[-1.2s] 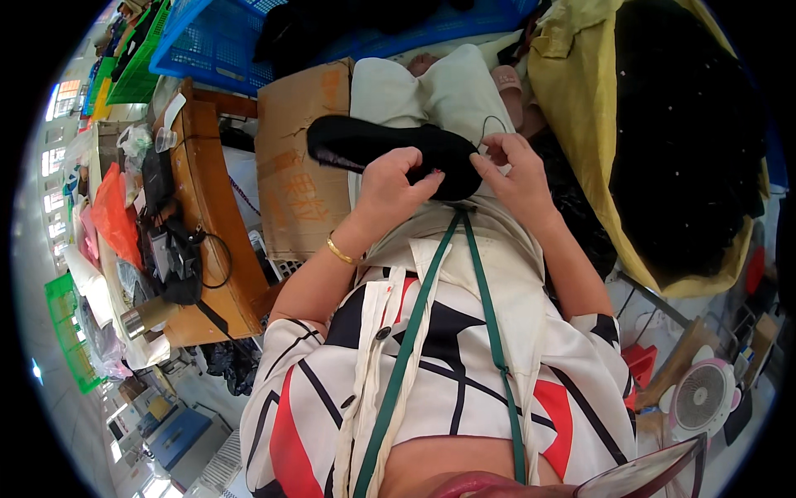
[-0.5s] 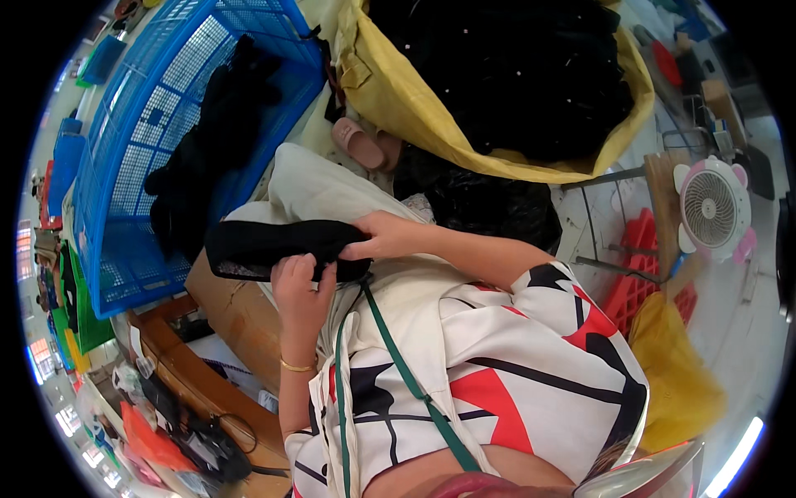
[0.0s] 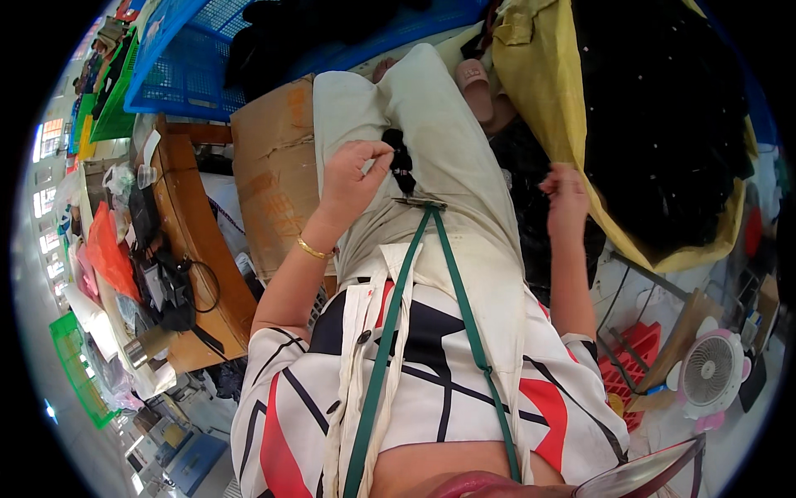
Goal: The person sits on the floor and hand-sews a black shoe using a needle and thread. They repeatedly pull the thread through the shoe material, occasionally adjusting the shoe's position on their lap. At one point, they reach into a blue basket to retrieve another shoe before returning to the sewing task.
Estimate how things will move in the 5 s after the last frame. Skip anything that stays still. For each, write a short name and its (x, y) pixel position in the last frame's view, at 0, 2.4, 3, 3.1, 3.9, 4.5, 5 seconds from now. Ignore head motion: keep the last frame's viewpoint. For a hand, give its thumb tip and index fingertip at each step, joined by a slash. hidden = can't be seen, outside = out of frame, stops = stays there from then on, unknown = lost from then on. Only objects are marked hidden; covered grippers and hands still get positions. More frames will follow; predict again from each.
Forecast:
needle with black thread: (550, 181) (527, 96) (506, 92) (504, 94) (459, 66) stops
left hand: (388, 160)/(389, 145) (102, 86)/(151, 36) (366, 103)/(366, 103) (373, 106)/(373, 105) (447, 52)/(443, 54) (453, 51)/(447, 54) (431, 51)/(431, 50)
right hand: (567, 168)/(554, 166) (541, 80)/(530, 79) (510, 84)/(507, 86) (507, 87)/(504, 90) (461, 71)/(460, 76) stops

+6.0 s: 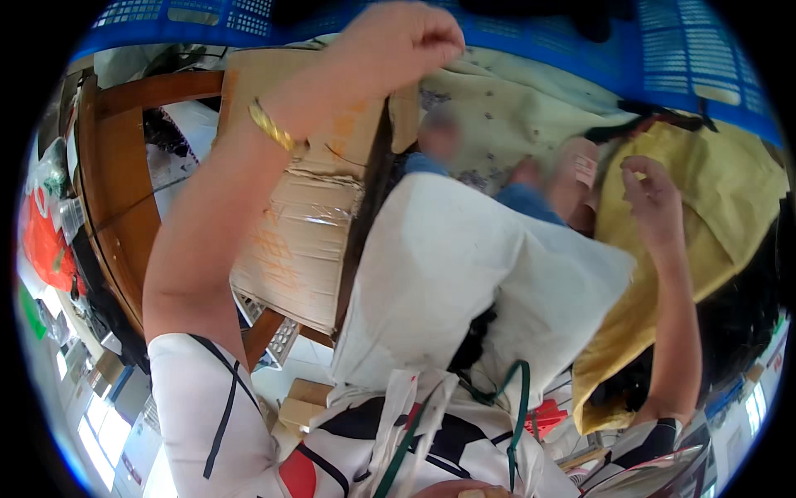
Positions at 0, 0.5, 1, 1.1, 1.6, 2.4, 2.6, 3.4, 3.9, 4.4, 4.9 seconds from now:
heap of black shoes: outside outside outside outside outside (482, 30) (494, 71) (492, 31) (514, 16) (515, 30) (517, 24)
left hand: (452, 52)/(452, 44) outside outside outside outside (461, 12)/(412, 39) outside outside outside (521, 15)/(513, 0) (505, 26)/(515, 4)
right hand: (627, 176)/(625, 170) (563, 0)/outside (522, 2)/outside (521, 4)/outside outside (553, 28)/(562, 16) (563, 44)/(570, 30) (534, 22)/(541, 11) (534, 37)/(541, 28) (619, 5)/(613, 1) outside

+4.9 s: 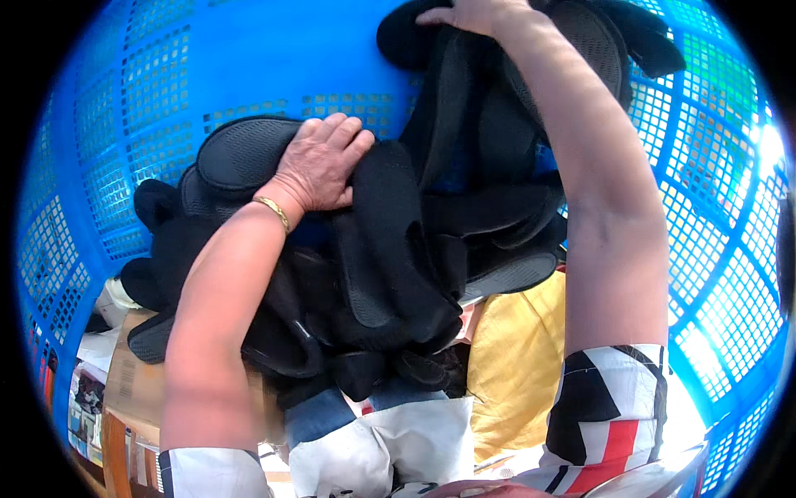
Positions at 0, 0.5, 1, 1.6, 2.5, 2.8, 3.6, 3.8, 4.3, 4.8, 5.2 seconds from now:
heap of black shoes: (367, 249) (380, 273) (378, 254) (367, 285) (384, 289) stops
bunch of black shoes: hidden hidden hidden hidden (460, 382) (460, 334) (453, 355) (471, 312) (485, 329) (465, 401) outside
left hand: (353, 179)/(369, 131) (366, 184)/(373, 135) (359, 173)/(370, 130) (352, 143)/(348, 139) (588, 406)/(567, 416) (508, 323)/(441, 257) (372, 341)/(391, 302) (416, 244)/(356, 214) (413, 259)/(338, 224) (441, 367)/(440, 322) outside
right hand: (423, 16)/outside (447, 178)/(452, 175) (593, 40)/(596, 42) (556, 194)/(576, 178) (480, 279)/(508, 250) (480, 262)/(536, 221) (494, 301)/(528, 246) (510, 303)/(532, 254) (605, 269)/(652, 221) (495, 339)/(479, 280) outside

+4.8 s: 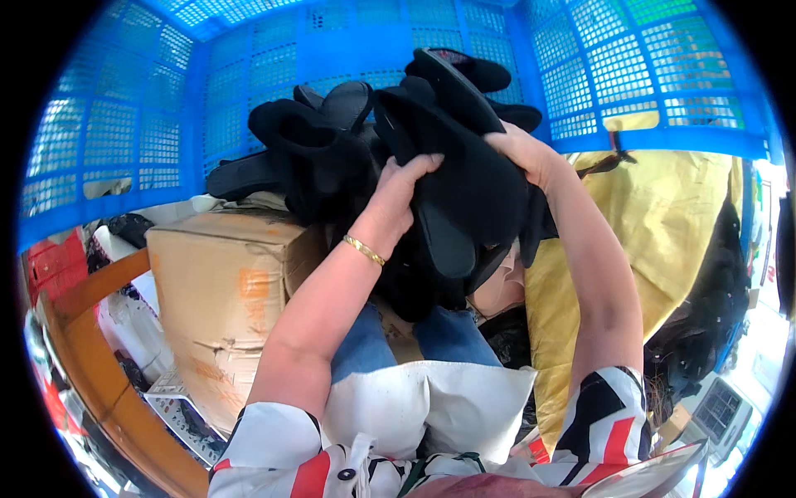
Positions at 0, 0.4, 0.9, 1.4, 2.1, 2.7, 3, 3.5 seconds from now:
bunch of black shoes: (460, 168) (347, 284) (213, 367) (208, 376) (203, 378) (217, 379) stops
left hand: (439, 157)/(439, 148) (289, 365)/(268, 245) (235, 392)/(232, 378) (232, 400)/(233, 387) (230, 401)/(227, 390) (228, 412)/(223, 404) (260, 445)/(255, 441) (357, 463)/(360, 461)
right hand: (478, 141)/(462, 126) (412, 324)/(395, 179) (231, 415)/(202, 355) (217, 410)/(190, 351) (255, 409)/(209, 381) (394, 477)/(396, 466) (545, 407)/(549, 398) (539, 357)/(539, 347)

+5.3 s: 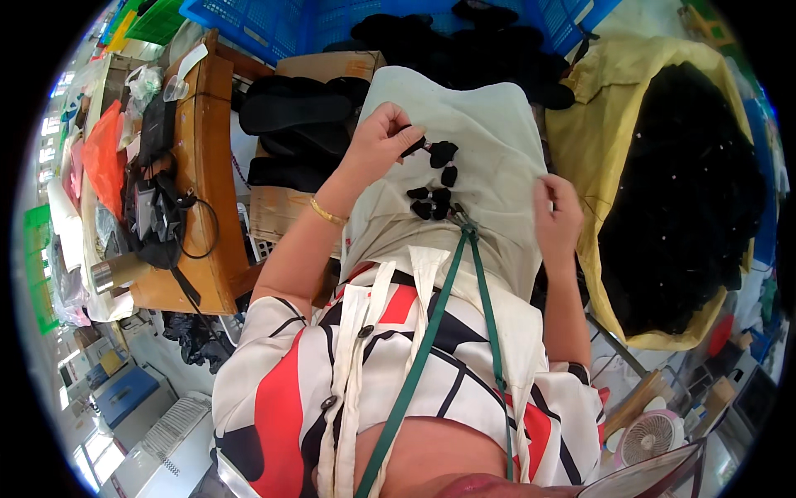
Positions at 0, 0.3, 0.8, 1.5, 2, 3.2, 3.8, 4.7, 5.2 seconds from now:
needle with black thread: (542, 182) (525, 183) (495, 185) (494, 177) (482, 184) (463, 194) (464, 201) (475, 191) (447, 210)
black bow with rhinestone: (425, 146) (443, 168) (442, 183) (436, 194) (428, 213) (426, 221) (426, 229) (432, 209) (428, 217)
left hand: (419, 131)/(406, 132) (427, 160)/(420, 162) (427, 178)/(428, 164) (424, 205)/(432, 198) (418, 196)/(426, 206) (419, 197)/(424, 209) (419, 205)/(421, 216) (424, 218)/(429, 204) (419, 224)/(427, 210)
right hand: (541, 190)/(545, 184) (461, 158)/(455, 160) (463, 171)/(454, 179) (444, 188)/(450, 175) (434, 224)/(439, 211) (430, 230)/(429, 214) (431, 238)/(432, 224) (446, 218)/(446, 208) (459, 217)/(453, 213)

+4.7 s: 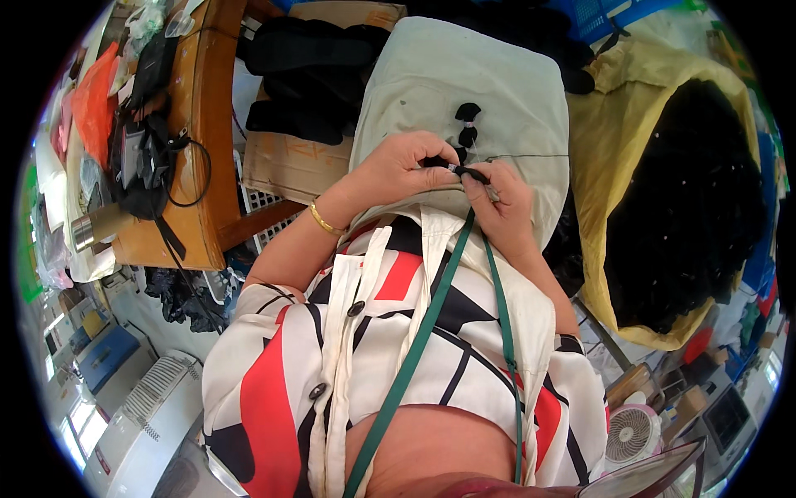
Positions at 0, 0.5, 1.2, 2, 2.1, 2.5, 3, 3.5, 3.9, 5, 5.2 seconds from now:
needle with black thread: (504, 157) (471, 173) (460, 184) (460, 183) (464, 180) (494, 166) (536, 148) (608, 153) (503, 135) (524, 129) (524, 132)
black bow with rhinestone: (456, 169) (450, 176) (450, 184) (452, 193) (453, 193) (451, 175) (441, 154) (437, 152) (471, 148) (473, 84) (469, 87)
black cloth shoe: hidden hidden hidden hidden hidden hidden hidden hidden (300, 90) (399, 127) (395, 130)
left hand: (447, 177)/(452, 164) (440, 183)/(451, 169) (441, 191)/(454, 175) (444, 199)/(454, 182) (445, 202)/(454, 184) (452, 189)/(452, 177) (437, 161)/(438, 151) (435, 161)/(433, 155) (310, 68)/(308, 71) (436, 165)/(403, 124) (433, 137)/(410, 140)
right hand: (470, 180)/(471, 170) (484, 182)/(477, 177) (482, 191)/(464, 184) (465, 192)/(461, 185) (465, 190)/(462, 176) (463, 179)/(468, 170) (556, 144)/(556, 151) (623, 165)/(627, 166) (479, 152)/(480, 143) (482, 97)/(473, 97) (476, 100)/(468, 100)

